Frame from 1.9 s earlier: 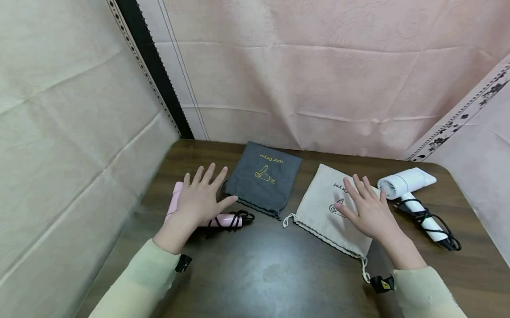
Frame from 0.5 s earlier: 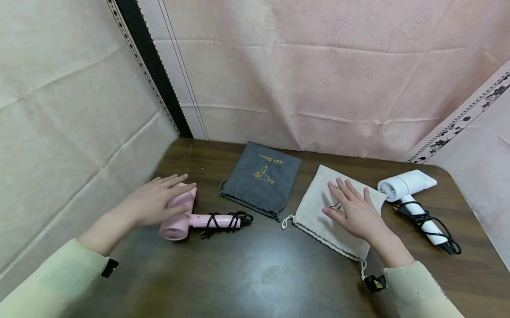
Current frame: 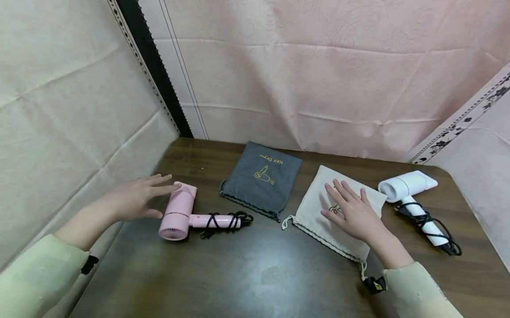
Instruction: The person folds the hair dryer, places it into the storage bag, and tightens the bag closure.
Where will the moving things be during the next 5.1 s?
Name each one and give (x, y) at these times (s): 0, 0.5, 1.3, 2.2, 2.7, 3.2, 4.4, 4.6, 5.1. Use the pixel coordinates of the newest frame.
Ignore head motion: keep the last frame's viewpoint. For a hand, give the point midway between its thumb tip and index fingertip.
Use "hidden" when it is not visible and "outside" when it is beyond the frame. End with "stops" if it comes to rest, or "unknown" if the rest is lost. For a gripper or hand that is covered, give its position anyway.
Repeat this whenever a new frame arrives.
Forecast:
pink folding hair dryer with black cord: (183, 216) (183, 217) (194, 235) (228, 249) (231, 252) (235, 251) (253, 242) (259, 237) (275, 230)
left hand: (170, 203) (172, 215) (195, 237) (230, 246) (228, 244) (229, 243) (247, 238) (253, 233) (267, 231)
right hand: (322, 199) (319, 199) (321, 194) (312, 205) (302, 211) (301, 212) (306, 196) (309, 190) (306, 182)

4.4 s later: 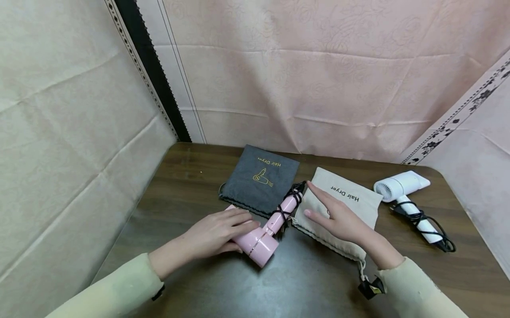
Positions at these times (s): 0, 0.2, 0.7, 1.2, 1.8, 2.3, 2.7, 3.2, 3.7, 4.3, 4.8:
pink folding hair dryer with black cord: (258, 237) (264, 232) (279, 227) (284, 226) (284, 225) stops
left hand: (248, 239) (254, 234) (268, 231) (274, 232) (277, 232) (278, 229) (276, 229) (276, 229) (276, 230) (274, 231) (274, 234)
right hand: (305, 196) (307, 190) (305, 183) (302, 177) (297, 174) (295, 172) (293, 169) (292, 169) (292, 168) (278, 173) (280, 176)

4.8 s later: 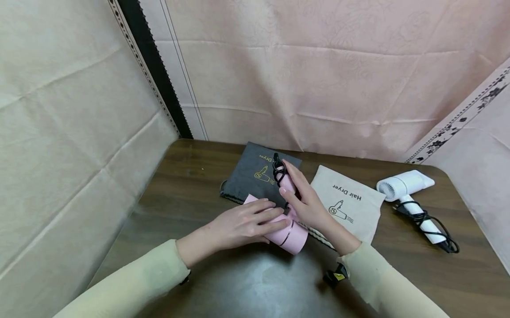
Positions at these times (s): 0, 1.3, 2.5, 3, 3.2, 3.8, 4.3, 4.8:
pink folding hair dryer with black cord: (283, 220) (280, 218) (274, 218) (280, 231) (283, 233) (284, 233) (280, 233) (278, 232)
left hand: (275, 233) (274, 231) (269, 228) (274, 241) (278, 244) (279, 244) (263, 225) (246, 192)
right hand: (281, 174) (271, 182) (282, 187) (300, 207) (303, 219) (296, 244) (285, 251) (275, 255)

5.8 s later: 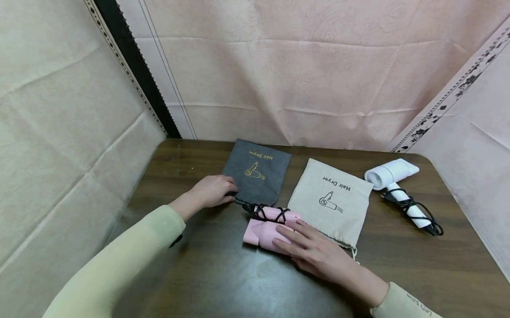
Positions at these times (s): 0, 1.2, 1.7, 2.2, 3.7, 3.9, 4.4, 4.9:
pink folding hair dryer with black cord: (277, 231) (276, 220) (276, 220) (283, 207) (274, 202) (273, 200) (271, 198) (269, 197)
left hand: (234, 196) (245, 179) (254, 172) (255, 178) (265, 183) (265, 183) (265, 184) (262, 190)
right hand: (283, 250) (283, 240) (281, 239) (286, 223) (271, 219) (270, 216) (267, 211) (268, 207)

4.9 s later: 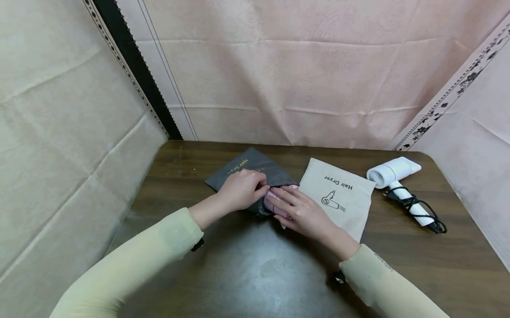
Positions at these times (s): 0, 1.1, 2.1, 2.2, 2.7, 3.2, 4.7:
left hand: (264, 190) (263, 190) (263, 188) (263, 188) (261, 191) (261, 193) (255, 203)
right hand: (270, 207) (285, 215) (272, 202) (270, 201) (271, 205) (278, 191) (280, 181)

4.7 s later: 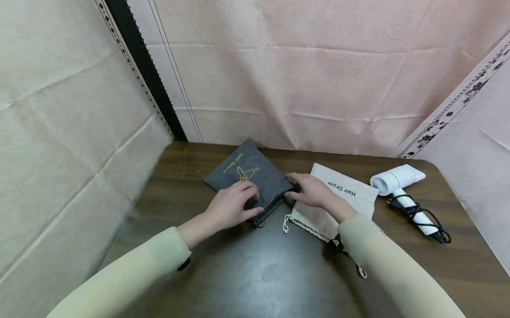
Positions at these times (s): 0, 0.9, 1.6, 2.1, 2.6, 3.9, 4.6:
pink folding hair dryer with black cord: hidden hidden (263, 202) (256, 196) (254, 195) (259, 190) (258, 200)
left hand: (258, 206) (252, 222) (240, 212) (223, 201) (201, 193) (167, 189) (221, 200)
right hand: (283, 184) (291, 189) (297, 188) (299, 186) (303, 186) (317, 176) (300, 189)

